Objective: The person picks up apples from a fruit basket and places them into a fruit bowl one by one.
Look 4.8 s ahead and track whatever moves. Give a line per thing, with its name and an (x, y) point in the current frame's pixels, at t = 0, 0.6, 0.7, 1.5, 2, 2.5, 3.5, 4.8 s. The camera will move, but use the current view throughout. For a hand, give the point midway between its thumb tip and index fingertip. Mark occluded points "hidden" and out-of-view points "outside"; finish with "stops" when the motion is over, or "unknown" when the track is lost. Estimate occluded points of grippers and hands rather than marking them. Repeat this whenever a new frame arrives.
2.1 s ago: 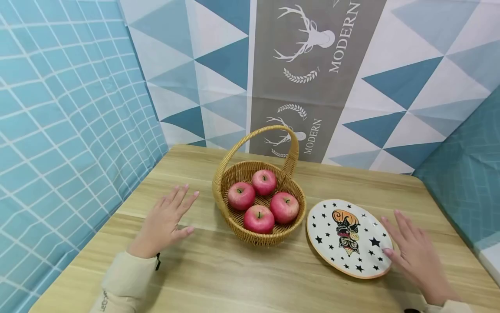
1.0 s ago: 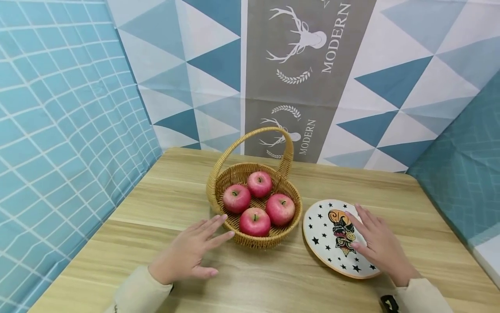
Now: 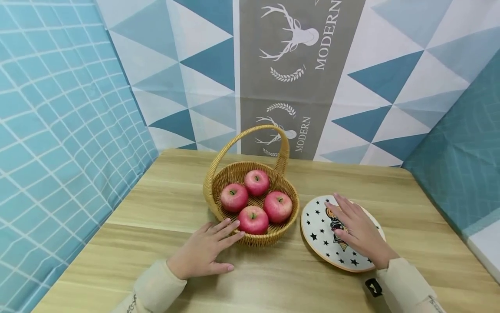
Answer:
right hand: (325, 218) (307, 208) (302, 205) (280, 195) (267, 202) (268, 198) (265, 211) (268, 209)

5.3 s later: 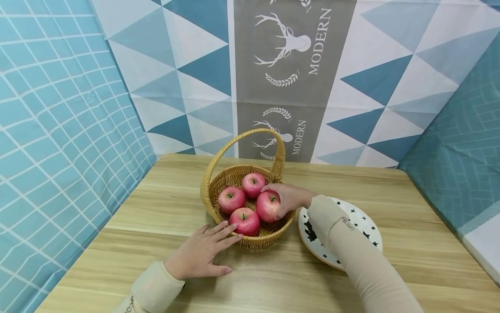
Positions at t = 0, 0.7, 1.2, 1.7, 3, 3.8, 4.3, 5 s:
red apple: (269, 206) (272, 199) (272, 195) (274, 194) (308, 193) (324, 198) (325, 196) (325, 200)
right hand: (265, 207) (267, 199) (267, 195) (270, 194) (303, 195) (320, 201) stops

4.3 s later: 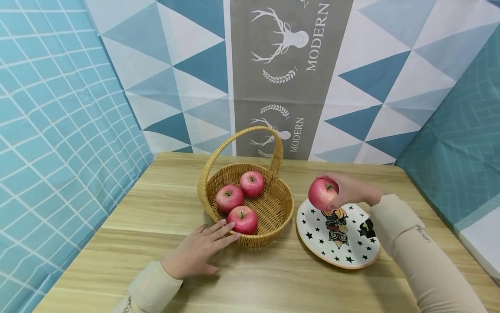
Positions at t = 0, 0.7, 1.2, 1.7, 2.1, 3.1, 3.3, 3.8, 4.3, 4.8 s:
red apple: (323, 194) (323, 198) (322, 203) (318, 205) stops
right hand: (319, 197) (321, 199) (319, 205) (316, 206) (316, 208) (315, 204) (312, 195) (295, 184) (276, 182) (253, 192)

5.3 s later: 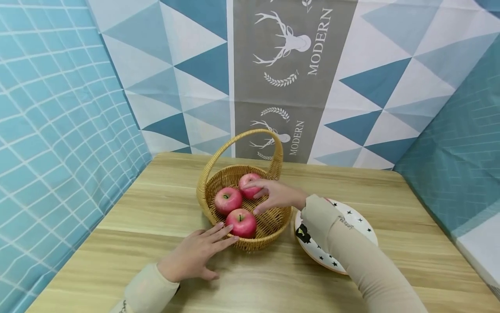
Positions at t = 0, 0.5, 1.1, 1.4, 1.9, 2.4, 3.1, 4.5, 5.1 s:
red apple: (241, 223) (241, 223) (240, 222) (239, 223) (238, 223) (237, 223) (241, 217) (250, 208) (250, 215)
right hand: (243, 202) (236, 213) (233, 226) (232, 225) (230, 225) (233, 226) (237, 219) (245, 209) (246, 216)

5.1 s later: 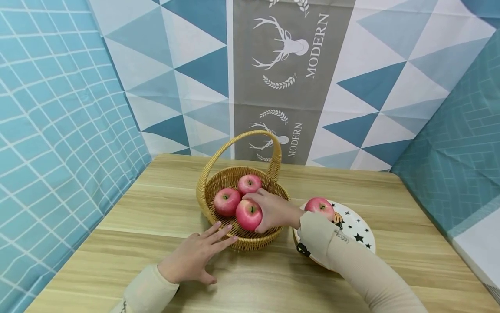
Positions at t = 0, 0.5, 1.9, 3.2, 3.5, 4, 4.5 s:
red apple: (249, 215) (260, 212) (299, 200) (322, 204) (332, 204) (344, 205) (355, 210)
left hand: (221, 263) (221, 263) (221, 263) (221, 263) (221, 263) (225, 264) (226, 246)
right hand: (245, 216) (255, 215) (295, 202) (319, 204) (329, 205) (342, 207) (353, 211)

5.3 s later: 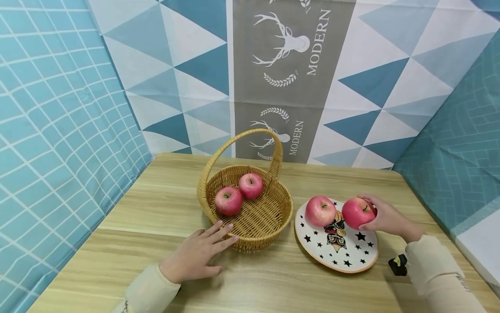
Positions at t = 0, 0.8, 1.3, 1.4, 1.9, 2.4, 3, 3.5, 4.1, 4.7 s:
red apple: (358, 213) (355, 213) (352, 214) (352, 214) (351, 213) (349, 215) stops
right hand: (356, 214) (352, 217) (348, 218) (348, 218) (347, 215) (345, 211) (344, 192) (332, 184) (294, 182) (268, 180)

